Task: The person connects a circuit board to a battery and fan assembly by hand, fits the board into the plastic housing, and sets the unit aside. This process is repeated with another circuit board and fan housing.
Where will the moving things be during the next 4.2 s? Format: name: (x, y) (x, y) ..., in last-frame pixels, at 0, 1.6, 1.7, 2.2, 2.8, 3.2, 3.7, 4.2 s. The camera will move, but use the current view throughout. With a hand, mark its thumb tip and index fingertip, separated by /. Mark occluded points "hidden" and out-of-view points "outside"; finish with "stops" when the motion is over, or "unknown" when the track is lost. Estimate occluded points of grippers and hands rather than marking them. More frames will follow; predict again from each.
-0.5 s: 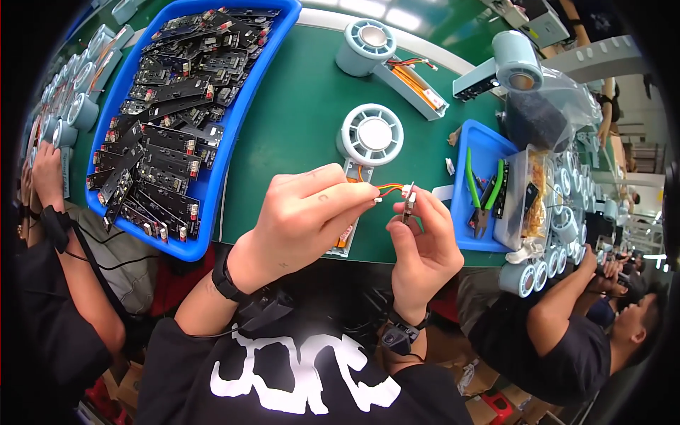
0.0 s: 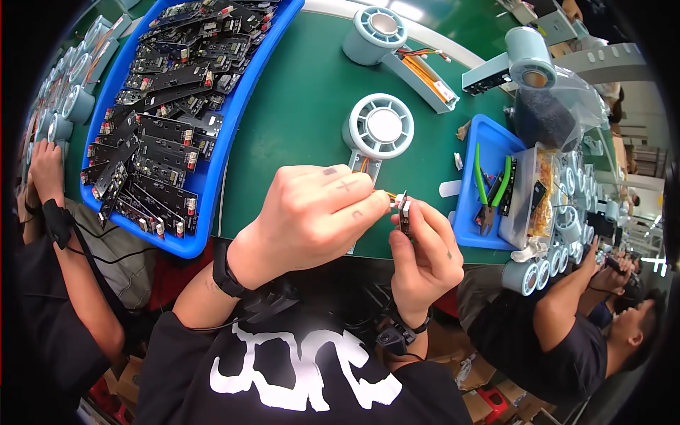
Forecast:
narrow black circuit board: (405, 216) (399, 221) (399, 221) (415, 203) (418, 201) (406, 196) (409, 188) (408, 210)
left hand: (366, 207)/(372, 200) (375, 211)/(388, 199) (375, 211)/(388, 199) (371, 200)/(390, 180) (380, 197)/(383, 181) (363, 178)/(375, 167) (364, 186)/(365, 177) (369, 173)/(369, 161)
right hand: (386, 230)/(406, 203) (390, 236)/(398, 204) (390, 237)/(398, 204) (415, 222)/(417, 183) (403, 213)/(409, 177) (393, 217)/(398, 179) (406, 205)/(411, 171) (397, 215)/(406, 184)

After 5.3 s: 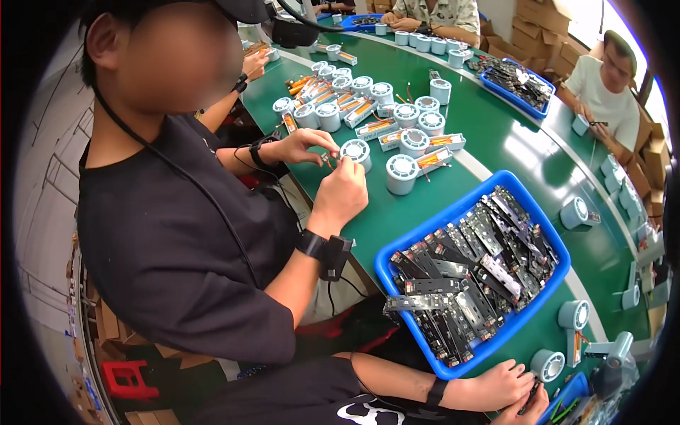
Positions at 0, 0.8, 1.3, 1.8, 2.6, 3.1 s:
light blue fan housing with battery and wires: (545, 369) (545, 369) (545, 369) (543, 360) (576, 189) (574, 195)
narrow black circuit board: (530, 397) (523, 373) (529, 382) hidden hidden hidden
left hand: (516, 392)/(517, 385) (401, 226)/(406, 224) (505, 392)/(508, 384) (510, 387)/(511, 382) (497, 399)/(486, 395) (505, 376)/(493, 375)
right hand: (531, 387)/(540, 382) (514, 369)/(529, 368) (519, 381)/(536, 378) (522, 378)/(547, 370) (574, 208)/(584, 199) (573, 203)/(587, 194)

